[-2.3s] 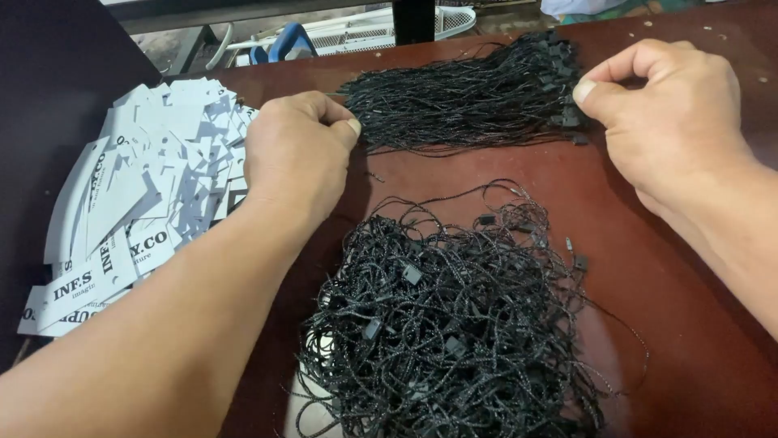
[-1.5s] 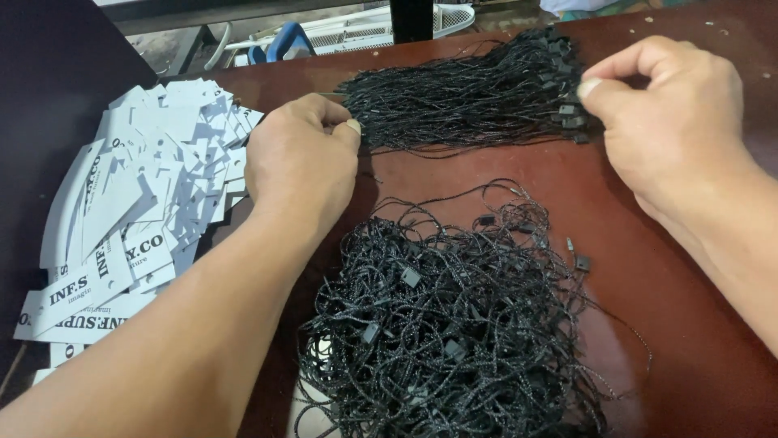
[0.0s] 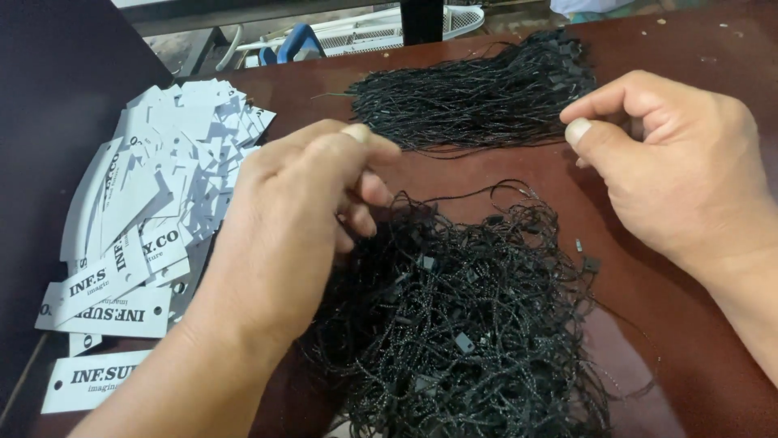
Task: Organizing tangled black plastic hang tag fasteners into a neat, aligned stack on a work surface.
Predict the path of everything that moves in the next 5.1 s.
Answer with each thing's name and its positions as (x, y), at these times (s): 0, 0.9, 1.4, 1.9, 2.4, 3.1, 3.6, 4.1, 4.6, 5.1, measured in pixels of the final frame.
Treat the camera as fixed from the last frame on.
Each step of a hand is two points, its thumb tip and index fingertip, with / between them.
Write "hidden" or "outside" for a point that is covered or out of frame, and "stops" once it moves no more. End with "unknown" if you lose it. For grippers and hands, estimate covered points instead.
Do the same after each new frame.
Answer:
tangled pile of black fasteners: (459, 316) (459, 316) (459, 316) (459, 316) (465, 322) (476, 329) stops
left hand: (352, 138)/(408, 167) (395, 253)/(387, 234) (348, 245)/(370, 243) (376, 251)/(387, 257) (419, 213)/(412, 222) (471, 200)/(464, 194) (464, 192)/(464, 190) (489, 211)/(475, 224) (476, 197)/(475, 221) (479, 205)/(466, 227)
right hand: (584, 129)/(567, 129) (579, 128)/(562, 132) (582, 127)/(564, 133) (580, 126)/(563, 130) (564, 131)/(548, 133) (486, 212)/(490, 200) (489, 206)/(489, 197) (497, 196)/(494, 188) (499, 187)/(489, 188) (508, 178)/(513, 185)

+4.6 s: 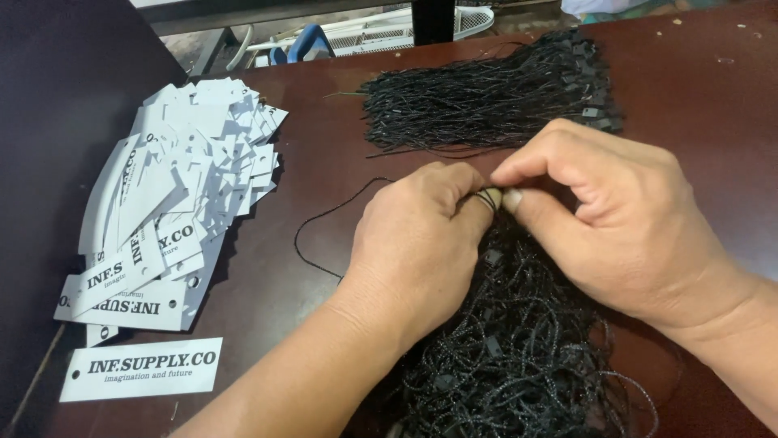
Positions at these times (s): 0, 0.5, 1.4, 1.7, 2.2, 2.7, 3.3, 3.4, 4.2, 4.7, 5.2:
black string tag fastener: (496, 196) (495, 187) (492, 182) (507, 184) (516, 183) (532, 186) (567, 142) (558, 149) (573, 144) (503, 134) (489, 104)
left hand: (486, 196)/(484, 220) (489, 204)/(476, 226) (425, 196)/(448, 180) (403, 206)/(428, 190) (466, 197)/(474, 163) (530, 187)/(542, 129) (501, 189)/(483, 218) (490, 194)/(481, 216) (541, 161)/(545, 193) (376, 137)/(371, 175) (370, 110)/(372, 124)
right hand: (510, 186)/(500, 187) (519, 178)/(523, 184) (532, 155)/(543, 159) (580, 138)/(600, 124) (558, 146)/(536, 131) (535, 177)/(524, 154) (634, 89)/(642, 87) (621, 101)/(632, 81) (600, 104)/(608, 84) (633, 90)/(651, 90) (612, 82)/(611, 83)

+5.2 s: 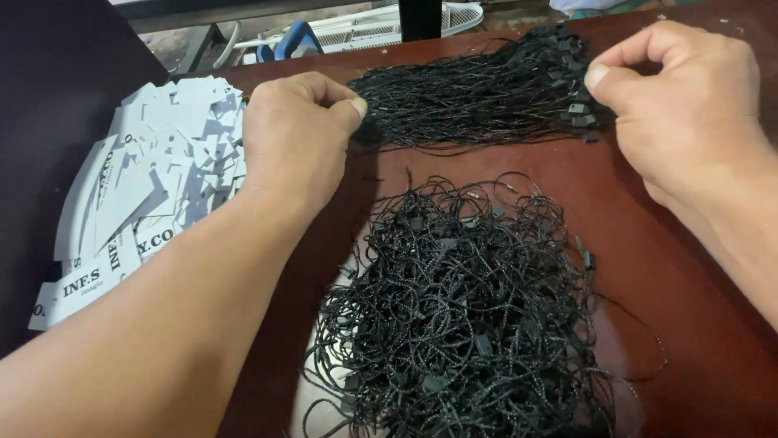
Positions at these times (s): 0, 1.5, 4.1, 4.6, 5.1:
tangled pile of black fasteners: (459, 314) (459, 314) (487, 330) stops
left hand: (357, 105)/(358, 119) (507, 185)/(497, 200) (485, 202)/(459, 221) (485, 198)/(465, 211) (475, 192)/(469, 208)
right hand: (599, 74)/(597, 76) (635, 60)/(627, 53) unknown

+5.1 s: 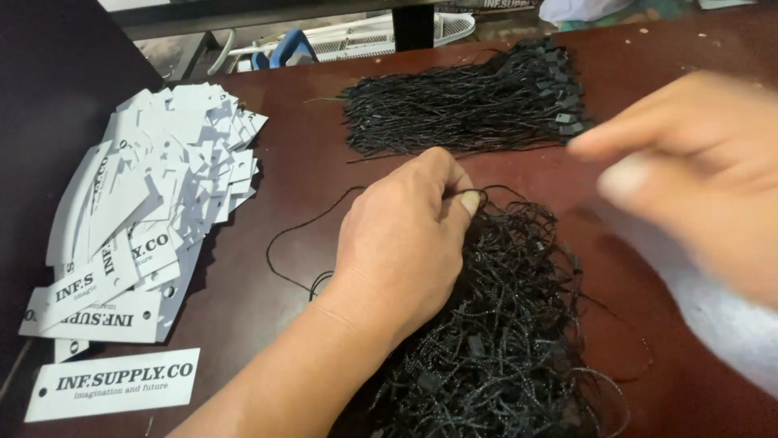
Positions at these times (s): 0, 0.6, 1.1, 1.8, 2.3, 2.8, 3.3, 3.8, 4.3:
black string tag fastener: hidden hidden hidden hidden hidden hidden (473, 195) (472, 192) (466, 174)
tangled pile of black fasteners: (477, 331) (474, 328) (472, 320) (473, 313) (470, 323) (470, 327) stops
left hand: (465, 196)/(458, 211) (466, 173)/(456, 199) (421, 215)/(396, 234) (399, 199)/(394, 227) (454, 182)/(462, 179) (460, 197)/(443, 188) (439, 214)/(461, 210) (477, 208)/(470, 214) (451, 186)/(444, 218)
right hand: (583, 186)/(554, 154) (499, 216)/(501, 201) (547, 226)/(549, 236) (571, 213)/(566, 209) (483, 161)/(465, 141) (454, 205)/(458, 198) (486, 177)/(478, 191) (477, 198)/(475, 187) (485, 191)/(478, 164)

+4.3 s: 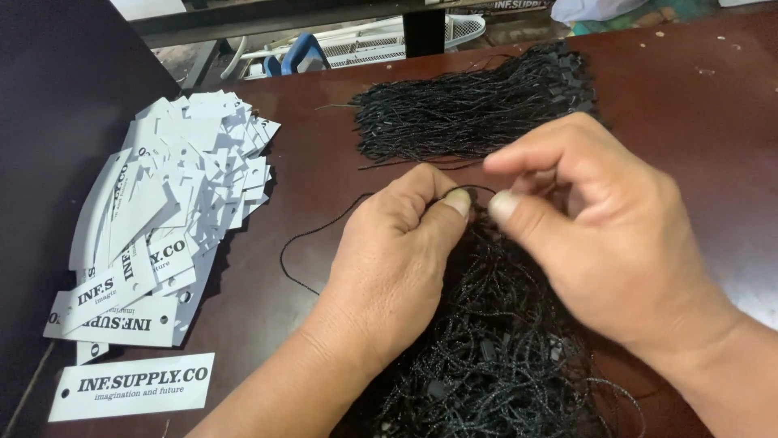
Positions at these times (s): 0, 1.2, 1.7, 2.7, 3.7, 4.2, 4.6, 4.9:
black string tag fastener: (477, 187) (483, 198) (530, 185) (518, 194) (530, 168) (485, 155) (477, 127) (471, 119)
tangled pile of black fasteners: (486, 341) (481, 344) (462, 335) stops
left hand: (462, 199)/(454, 231) (461, 208)/(463, 229) (490, 204)/(448, 141) (570, 224)/(542, 154) (450, 196)/(440, 224) (351, 173)/(341, 204) (353, 137)/(359, 145) (358, 127)/(352, 139)
right hand: (496, 204)/(489, 178) (505, 193)/(512, 192) (532, 157)/(528, 154) (524, 153)/(523, 149) (627, 141)/(617, 148) (624, 135)/(621, 148) (604, 108)/(602, 108) (586, 97)/(591, 97)

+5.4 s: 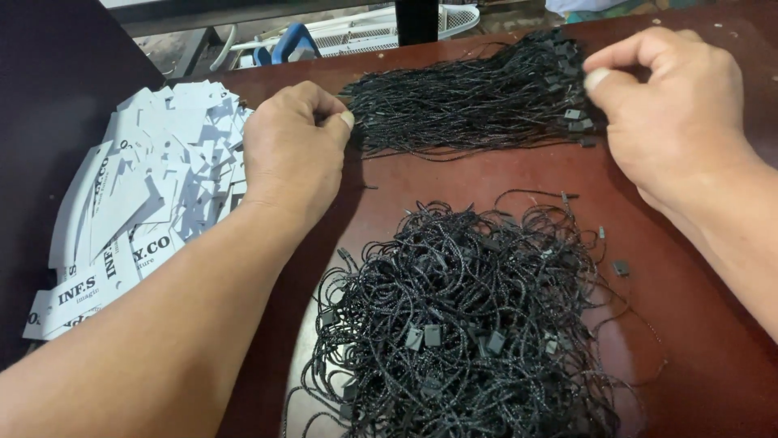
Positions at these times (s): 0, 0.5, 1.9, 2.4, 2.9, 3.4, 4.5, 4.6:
black string tag fastener: hidden hidden (467, 232) (502, 237) (538, 190) (496, 163) (472, 114) (473, 114)
tangled pile of black fasteners: (459, 326) (459, 326) (477, 331) (464, 327) stops
left hand: (342, 117)/(346, 125) (554, 230)/(530, 237) (429, 225)/(469, 231) (503, 214)/(464, 197) (528, 231)/(520, 276) (372, 185)/(384, 215) (351, 122)/(350, 130) (355, 124)/(353, 134)
right hand: (604, 77)/(591, 70) (584, 159)/(567, 151) (552, 163)/(539, 146) (496, 247)/(499, 219) (548, 157)/(542, 147) (625, 127)/(624, 119) (598, 91)/(594, 86) (598, 92)/(592, 86)

